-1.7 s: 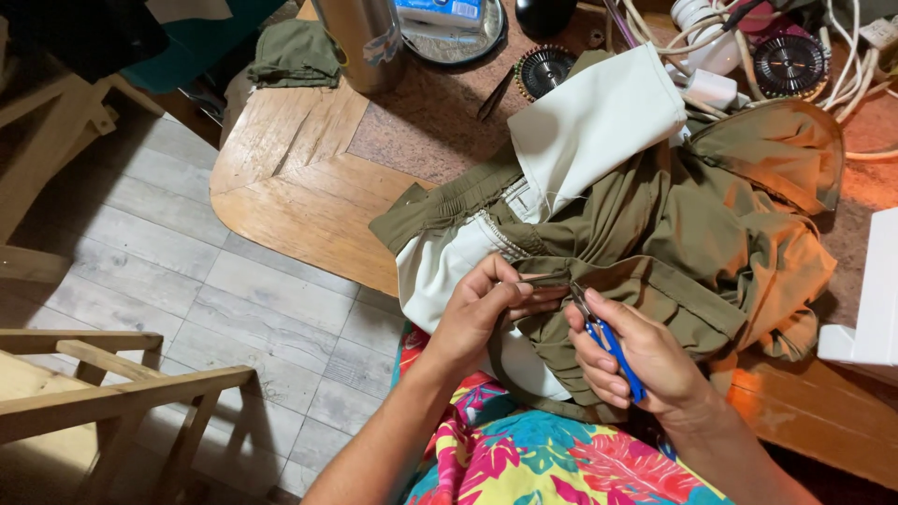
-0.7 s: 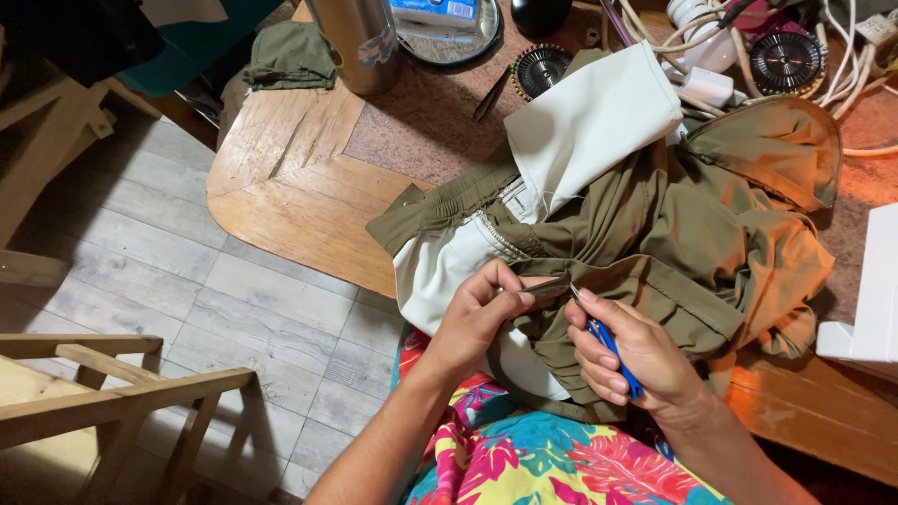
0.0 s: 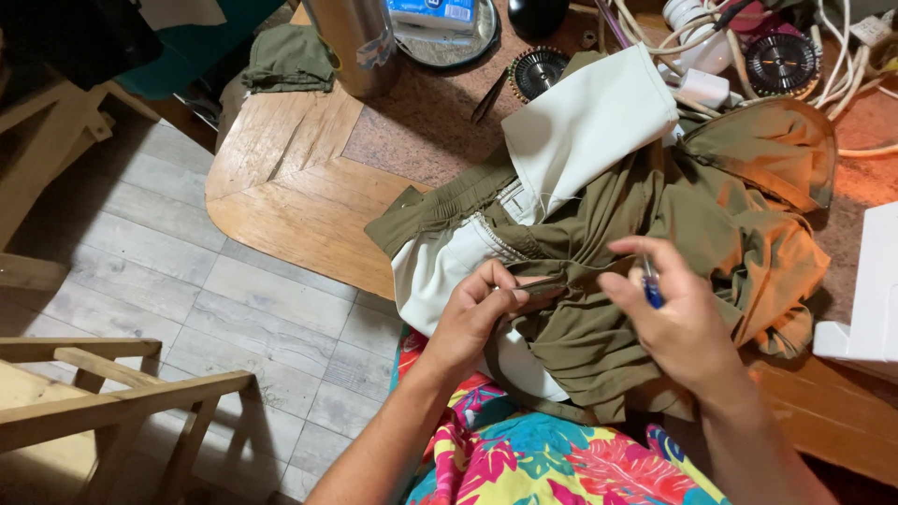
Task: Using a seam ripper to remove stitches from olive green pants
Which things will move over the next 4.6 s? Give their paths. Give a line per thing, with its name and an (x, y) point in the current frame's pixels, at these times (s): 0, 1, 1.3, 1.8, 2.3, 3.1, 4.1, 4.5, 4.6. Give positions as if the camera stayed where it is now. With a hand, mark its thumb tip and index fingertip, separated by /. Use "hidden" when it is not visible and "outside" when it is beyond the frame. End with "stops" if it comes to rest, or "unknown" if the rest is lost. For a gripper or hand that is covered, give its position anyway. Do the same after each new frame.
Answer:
blue thread snips: (652, 289) (608, 339) (609, 330) (608, 329) (607, 329) (604, 328) (601, 328) (600, 329) (611, 329)
right hand: (609, 285)/(606, 267) (591, 297)/(571, 326) (590, 285)/(574, 321) (588, 287)/(576, 320) (586, 289)/(579, 318) (585, 288)/(575, 320) (581, 285)/(573, 315) (591, 286)/(571, 316) (605, 287)/(577, 317)

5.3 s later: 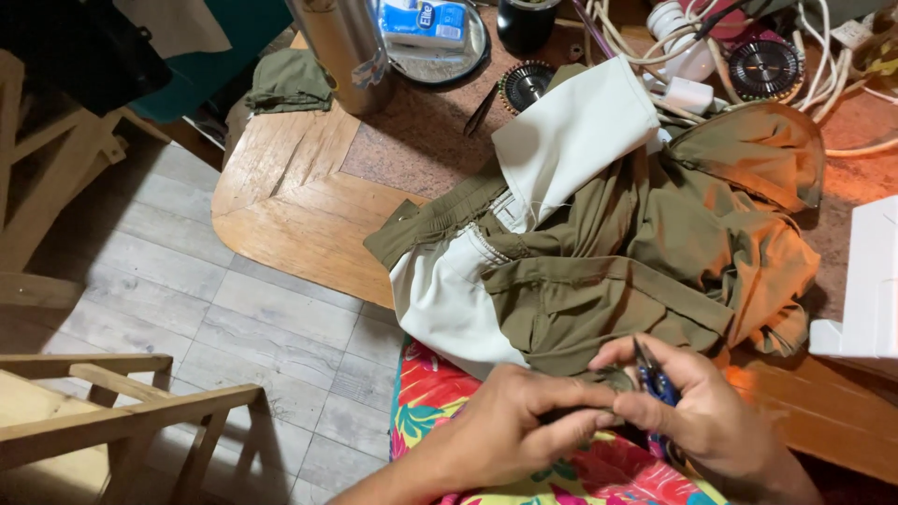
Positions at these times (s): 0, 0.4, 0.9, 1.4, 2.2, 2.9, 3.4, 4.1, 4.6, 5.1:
olive green pants: (610, 245) (610, 245) (610, 245) (633, 265) (649, 249) (666, 273) (646, 285) (620, 298) stops
blue thread snips: (654, 383) (877, 389) hidden hidden (859, 246) outside outside outside outside (880, 280)
olive green drawstring strip: (606, 382) (704, 421) (799, 366) (825, 435) (768, 401) (826, 421) (838, 424) (827, 413) (808, 413) (803, 415)
left hand: (603, 421)/(625, 405) (610, 444)/(609, 435) (556, 329)/(561, 313) (671, 157)/(692, 142) (681, 114)/(720, 98) (722, 171)/(721, 144) (798, 199)/(821, 183) (757, 256)/(781, 247) (754, 242)/(765, 245) (751, 242)/(758, 247)
right hand: (621, 398)/(598, 371) (832, 400)/(818, 384) unknown

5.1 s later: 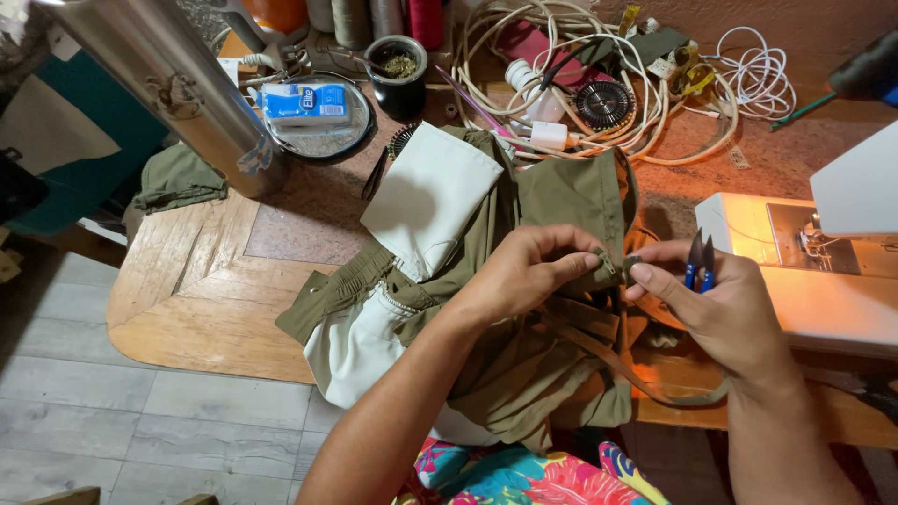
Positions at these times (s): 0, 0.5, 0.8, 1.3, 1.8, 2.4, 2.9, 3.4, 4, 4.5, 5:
olive green pants: (512, 330) (512, 333) (511, 338) (507, 337) (506, 337) (507, 332) (511, 342) (534, 345) (527, 315) (516, 282) (516, 280)
blue thread snips: (699, 272) (682, 272) (677, 275) (665, 274) (648, 263) (656, 285) (645, 275) (677, 243) (690, 213) (712, 126) (672, 160)
olive green drawstring strip: (673, 401) (672, 402) (671, 401) (667, 401) (663, 399) (648, 391) (630, 382) (640, 385) (607, 372) hidden hidden
left hand: (597, 259)/(606, 262) (597, 262)/(611, 267) (598, 271)/(607, 272) (596, 274)/(606, 279) (599, 265)/(597, 273) (583, 254)/(595, 244) (589, 244)/(594, 236) (567, 227)/(571, 231) (571, 215)/(551, 157) (464, 9)/(462, 36) (544, 170)/(536, 114)
right hand: (637, 272)/(636, 256) (628, 272)/(631, 273) (627, 282)/(630, 283) (622, 275)/(629, 276) (618, 261)/(625, 278) (606, 269)/(616, 268) (602, 253)/(607, 253) (640, 235)/(643, 243) (645, 180)/(654, 184) (663, 109)/(671, 132) (618, 145)/(628, 156)

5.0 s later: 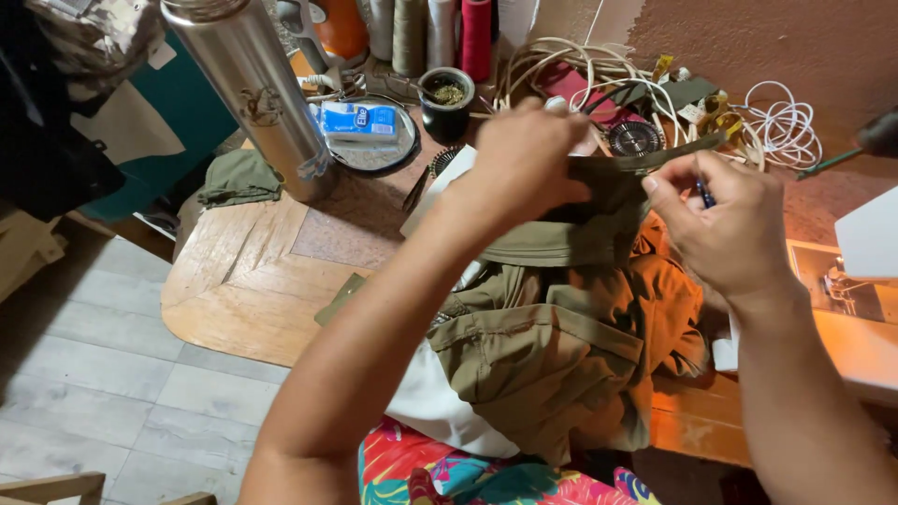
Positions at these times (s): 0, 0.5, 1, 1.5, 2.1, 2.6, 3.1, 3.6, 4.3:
olive green pants: (547, 295) (550, 296) (547, 290) (531, 297) (513, 295) (510, 299) (512, 302) (502, 301) (528, 296)
blue thread snips: (704, 194) (724, 198) (741, 242) (716, 335) (625, 339) (632, 340) (733, 286) (608, 308) (769, 277)
left hand: (583, 195)/(579, 144) (566, 102)/(570, 106) (522, 141)/(512, 123) (442, 249)/(433, 229) (433, 358)/(425, 336) (462, 348)/(450, 328) (490, 382)/(487, 385) (490, 366)/(495, 351) (484, 333)/(474, 304)
right hand: (655, 177)/(664, 187) (673, 180)/(682, 200) (683, 228)/(691, 233) (673, 332)/(677, 320) (584, 352)/(592, 316) (592, 359)/(614, 331) (694, 277)/(696, 273) (558, 326)/(543, 287) (722, 295)/(713, 297)

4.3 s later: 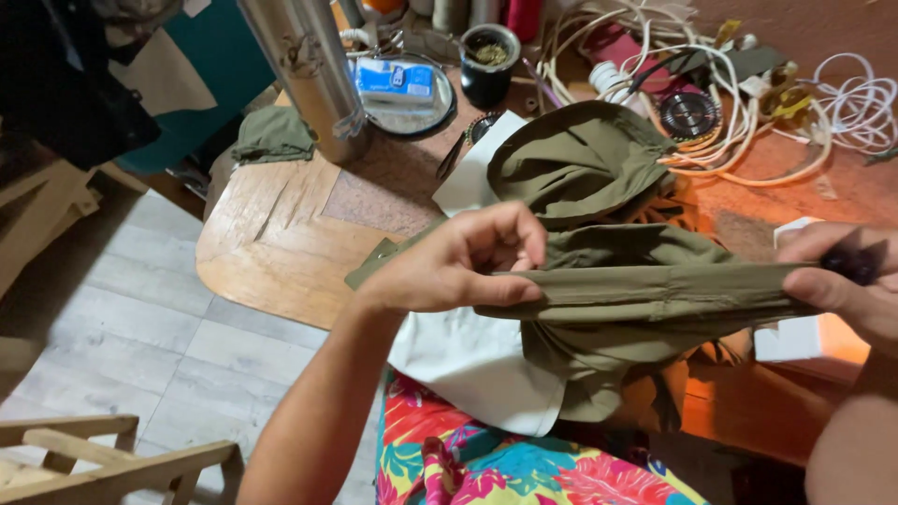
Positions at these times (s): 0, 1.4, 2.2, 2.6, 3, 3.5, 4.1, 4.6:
olive green pants: (589, 267) (630, 296) (591, 279) (598, 275) (592, 273) (603, 271) (568, 261) (563, 263)
blue thread snips: (850, 262) hidden (753, 242) (681, 198) (650, 182) (879, 144) (575, 326) (588, 351)
left hand: (540, 302)/(531, 271) (585, 277)/(638, 233) (558, 248)/(584, 227) (575, 272)/(572, 260) (567, 240)/(564, 233) (504, 325)/(506, 312) (455, 312)/(447, 314) (495, 337)/(508, 300)
right hand: (793, 280)/(779, 281) (897, 225)/outside (713, 231)/(705, 221) (622, 213)/(631, 203) (613, 200)/(617, 200) (797, 160)/(821, 148) (540, 332)/(552, 312) (555, 336)/(562, 327)

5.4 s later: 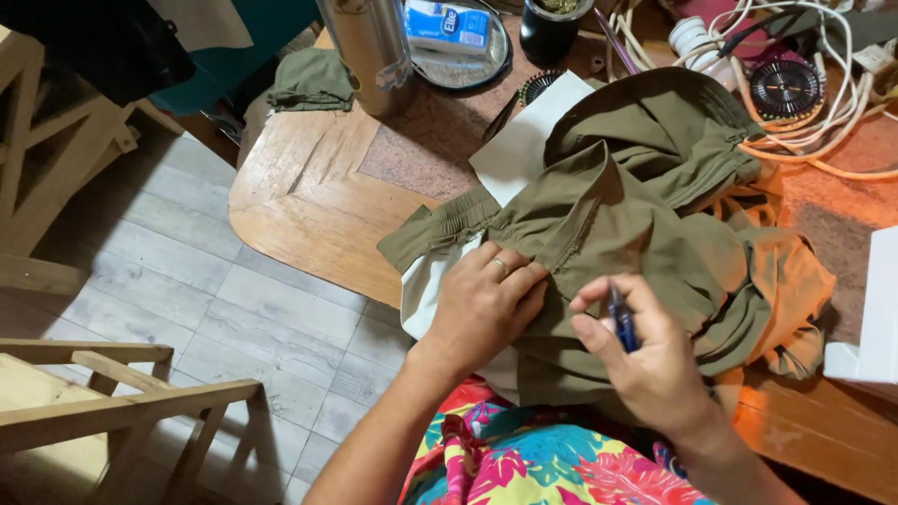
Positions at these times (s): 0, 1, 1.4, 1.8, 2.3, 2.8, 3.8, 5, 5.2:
blue thread snips: (623, 323) (568, 325) (568, 322) (567, 323) (566, 322) (603, 320) (571, 349) (569, 334) (568, 334)
left hand: (546, 276)/(542, 270) (529, 283)/(533, 280) (531, 284)/(533, 281) (531, 285)/(534, 281) (530, 284)/(531, 285) (543, 278)/(534, 284) (533, 287)/(535, 295) stops
right hand: (581, 315)/(586, 296) (561, 292)/(544, 316) (560, 290)/(548, 312) (557, 292)/(545, 310) (555, 296)/(550, 316) (563, 312)/(578, 302) (569, 314)/(548, 340) (561, 307)/(557, 325) (559, 308)/(553, 325)

